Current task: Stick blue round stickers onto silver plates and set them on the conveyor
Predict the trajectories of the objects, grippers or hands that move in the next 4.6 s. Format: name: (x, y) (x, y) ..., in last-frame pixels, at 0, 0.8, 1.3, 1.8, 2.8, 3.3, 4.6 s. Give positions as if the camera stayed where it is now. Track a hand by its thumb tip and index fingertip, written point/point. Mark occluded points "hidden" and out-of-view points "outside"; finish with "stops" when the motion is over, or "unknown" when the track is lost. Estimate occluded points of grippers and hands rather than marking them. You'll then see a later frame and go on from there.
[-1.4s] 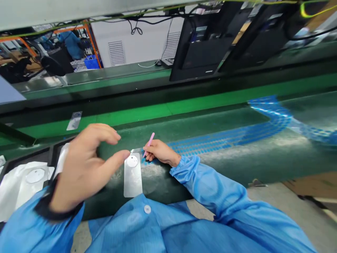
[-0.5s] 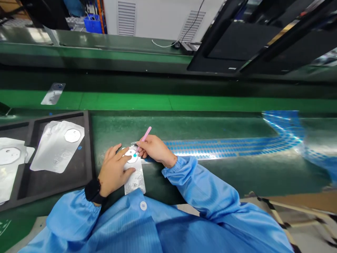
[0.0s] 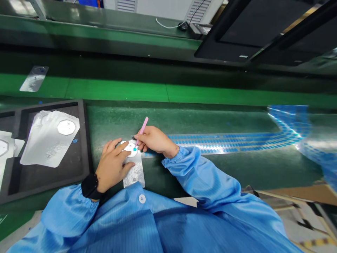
pink tweezers: (142, 131) (139, 130) (139, 129) (138, 129) (142, 125) (146, 121) (156, 121)
silver plate: (134, 166) (133, 166) (133, 166) (134, 166) (134, 164) (126, 138) (43, 67)
silver plate: (56, 139) (56, 139) (56, 139) (56, 139) (56, 139) (56, 139) (72, 152)
blue round sticker: (135, 149) (134, 149) (134, 149) (135, 149) (127, 131) (122, 121) hidden
left hand: (132, 162)/(132, 155) (132, 163)/(131, 155) (131, 162)/(132, 153) (130, 162)/(134, 153) (128, 162)/(132, 152) (117, 126)/(122, 115) (64, 129)/(56, 110)
right hand: (133, 137)/(136, 143) (131, 137)/(135, 144) (131, 137)/(134, 144) (131, 137)/(134, 143) (133, 129)/(137, 135) (139, 121)/(142, 127) (146, 127)/(148, 131)

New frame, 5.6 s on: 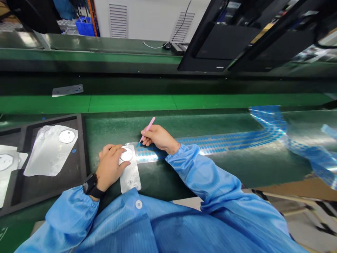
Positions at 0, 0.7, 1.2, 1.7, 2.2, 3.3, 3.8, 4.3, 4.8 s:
pink tweezers: (147, 129) (137, 136) (136, 136) (136, 135) (140, 134) (142, 130) (146, 124) (145, 132) (144, 133)
silver plate: (129, 169) (129, 170) (129, 170) (129, 170) (130, 169) (56, 97) stops
silver plate: (57, 150) (57, 150) (57, 150) (57, 150) (57, 150) (57, 150) (63, 152) (70, 154) (130, 170)
blue round sticker: (138, 145) (130, 154) (130, 154) (131, 154) hidden hidden hidden hidden hidden
left hand: (126, 161)/(126, 152) (127, 162)/(127, 154) (127, 162)/(127, 154) (126, 162)/(130, 157) (126, 162)/(129, 156) (65, 101)/(51, 101) unknown
right hand: (137, 133)/(141, 139) (129, 142)/(132, 149) (130, 143)/(131, 148) (129, 143)/(130, 147) (131, 139)/(133, 143) (133, 131)/(137, 137) (138, 126)/(141, 132) (138, 138)/(140, 141) (137, 139)/(140, 144)

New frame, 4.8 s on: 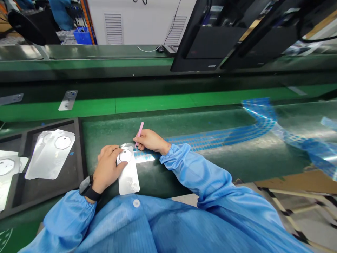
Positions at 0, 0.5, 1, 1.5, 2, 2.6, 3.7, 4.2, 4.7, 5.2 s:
pink tweezers: (139, 134) (135, 136) (133, 137) (133, 137) (137, 135) (137, 134) (139, 130) (138, 130) (142, 133) (139, 136)
silver plate: (127, 171) (128, 171) (128, 172) (128, 172) (128, 171) (128, 171) (105, 87) (87, 95) stops
silver plate: (55, 155) (55, 155) (55, 155) (55, 155) (55, 155) (55, 155) (55, 155) (55, 155) (59, 155) (122, 168)
blue round sticker: (135, 149) (130, 155) (129, 155) (130, 155) hidden hidden (99, 87) hidden hidden hidden
left hand: (124, 161)/(123, 151) (128, 168)/(127, 158) (128, 167)/(127, 159) (127, 168)/(130, 159) (126, 168)/(130, 157) (126, 167)/(128, 157) (99, 78)/(100, 80) (62, 141)/(53, 138) (60, 138)/(57, 129) (118, 156)/(117, 149)
right hand: (133, 140)/(135, 144) (128, 143)/(131, 149) (127, 144)/(130, 150) (127, 145)/(130, 148) (129, 140)/(131, 144) (128, 139)/(131, 143) (130, 130)/(134, 138) (130, 131)/(133, 137) (135, 138)/(137, 141) (134, 143)/(135, 147)

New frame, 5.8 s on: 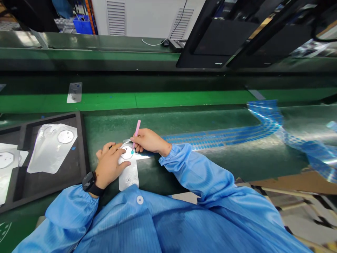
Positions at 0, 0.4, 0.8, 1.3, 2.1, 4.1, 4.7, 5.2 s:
pink tweezers: (136, 132) (134, 133) (133, 134) (133, 134) (137, 131) (146, 132) (142, 138) (136, 134)
silver plate: (128, 168) (128, 168) (128, 168) (128, 168) (130, 166) (56, 90) stops
silver plate: (57, 148) (57, 148) (57, 148) (57, 148) (57, 148) hidden (122, 166) (127, 169)
blue round sticker: hidden hidden hidden hidden hidden hidden (138, 155) (131, 154)
right hand: (130, 139)/(133, 145) (128, 140)/(131, 146) (128, 140)/(131, 147) (127, 141)/(131, 147) (129, 135)/(132, 140) (138, 137)/(141, 140) (135, 146)/(138, 149) (129, 141)/(133, 146)

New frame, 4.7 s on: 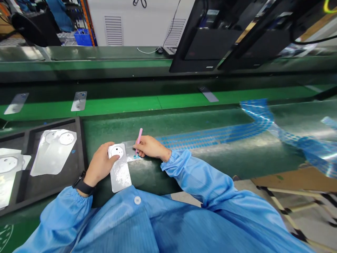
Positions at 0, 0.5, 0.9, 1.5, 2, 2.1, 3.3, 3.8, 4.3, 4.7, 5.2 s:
pink tweezers: (138, 140) (133, 136) (131, 137) (131, 137) (134, 135) (134, 135) (138, 131) (143, 125) (143, 127) (145, 126) (142, 128)
silver plate: (120, 167) (125, 170) (125, 169) (124, 169) (125, 167) (125, 167) (77, 93) stops
silver plate: (57, 153) (57, 153) (57, 153) (57, 153) (57, 153) (57, 153) (57, 153) (82, 157) (106, 160) (124, 163) (128, 168)
blue round sticker: (135, 156) (128, 155) (127, 155) (127, 154) hidden hidden (101, 95) hidden hidden hidden hidden
left hand: (116, 154)/(115, 144) (124, 167)/(125, 156) (125, 167)/(125, 157) (125, 167)/(126, 158) (123, 167)/(127, 156) (123, 167)/(127, 157) (96, 74)/(93, 73) unknown
right hand: (133, 148)/(135, 150) (126, 143)/(130, 147) (125, 143)/(128, 148) (126, 144)/(128, 148) (127, 141)/(128, 145) (127, 140)/(129, 144) (130, 130)/(134, 137) (134, 131)/(137, 135) (137, 132)/(138, 135) (137, 132)/(139, 134) (136, 133)/(138, 137)

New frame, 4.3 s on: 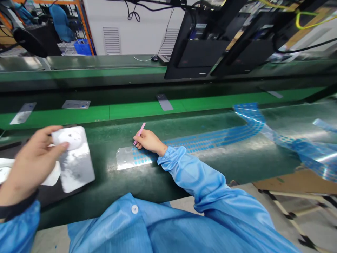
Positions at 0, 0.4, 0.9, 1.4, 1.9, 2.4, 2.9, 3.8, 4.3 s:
pink tweezers: (140, 133) (141, 132) (138, 134) (135, 142) stops
silver plate: (102, 167) (120, 170) (124, 175) stops
blue round sticker: hidden hidden (134, 149) (128, 160) (127, 159) (125, 161) (124, 160) (128, 160) (128, 160)
right hand: (134, 138)/(135, 141) (134, 138)/(135, 140) (133, 139)/(135, 143) (128, 149)/(130, 153) (128, 147)/(130, 152) (125, 149)/(128, 152) (124, 145)/(130, 150) (128, 149)/(131, 154) (128, 150)/(130, 153)

